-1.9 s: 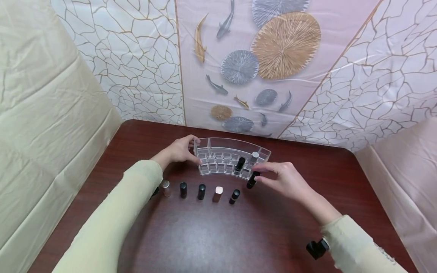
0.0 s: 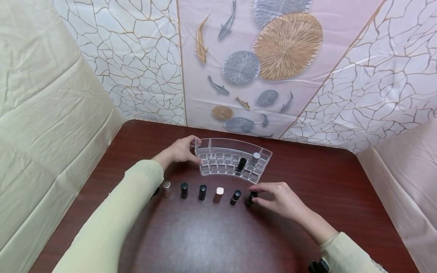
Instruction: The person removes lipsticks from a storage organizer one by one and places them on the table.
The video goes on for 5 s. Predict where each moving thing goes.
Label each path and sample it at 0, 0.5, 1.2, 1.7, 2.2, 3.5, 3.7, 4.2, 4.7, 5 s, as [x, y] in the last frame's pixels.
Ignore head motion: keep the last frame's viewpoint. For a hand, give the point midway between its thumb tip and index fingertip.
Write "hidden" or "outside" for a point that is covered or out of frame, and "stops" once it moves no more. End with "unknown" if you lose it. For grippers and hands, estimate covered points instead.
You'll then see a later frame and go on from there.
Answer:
tall black lipstick: [241, 165] [241, 165] [241, 165] [241, 165] [241, 165] [242, 164] [244, 163] [251, 168] [259, 176] [264, 181]
right hand: [254, 193] [254, 187] [249, 164] [245, 158] [244, 159] [245, 159] [247, 157] [255, 161] [264, 171] [270, 176]

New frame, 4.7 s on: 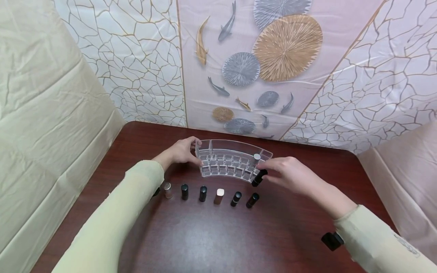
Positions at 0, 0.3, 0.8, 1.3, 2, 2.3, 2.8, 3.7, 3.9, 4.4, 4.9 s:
tall black lipstick: [259, 177] [264, 182] [269, 193] [267, 199] [268, 203] stops
right hand: [265, 172] [270, 177] [274, 188] [273, 194] [274, 198] [273, 198] [273, 193] [269, 185] [269, 184] [268, 182] [269, 173]

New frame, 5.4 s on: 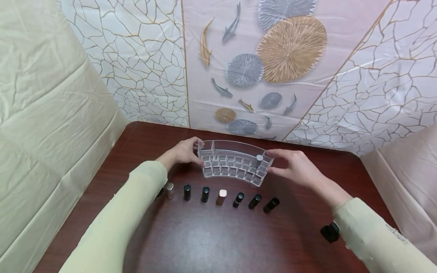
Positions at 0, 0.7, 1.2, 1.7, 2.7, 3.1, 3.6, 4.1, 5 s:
silver-capped lipstick: [258, 161] [258, 161] [258, 161] [258, 160] [258, 160] [259, 160] [264, 155] [277, 161] [290, 182]
right hand: [270, 161] [262, 156] [259, 157] [259, 156] [260, 157] [262, 156] [268, 151] [282, 156] [295, 177]

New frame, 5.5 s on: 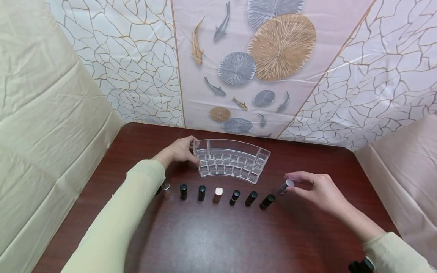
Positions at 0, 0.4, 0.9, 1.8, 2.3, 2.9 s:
silver-capped lipstick: [286, 187] [286, 191] [285, 197] [285, 202] stops
right hand: [291, 182] [290, 187] [289, 193] [289, 198] [288, 194] [292, 181]

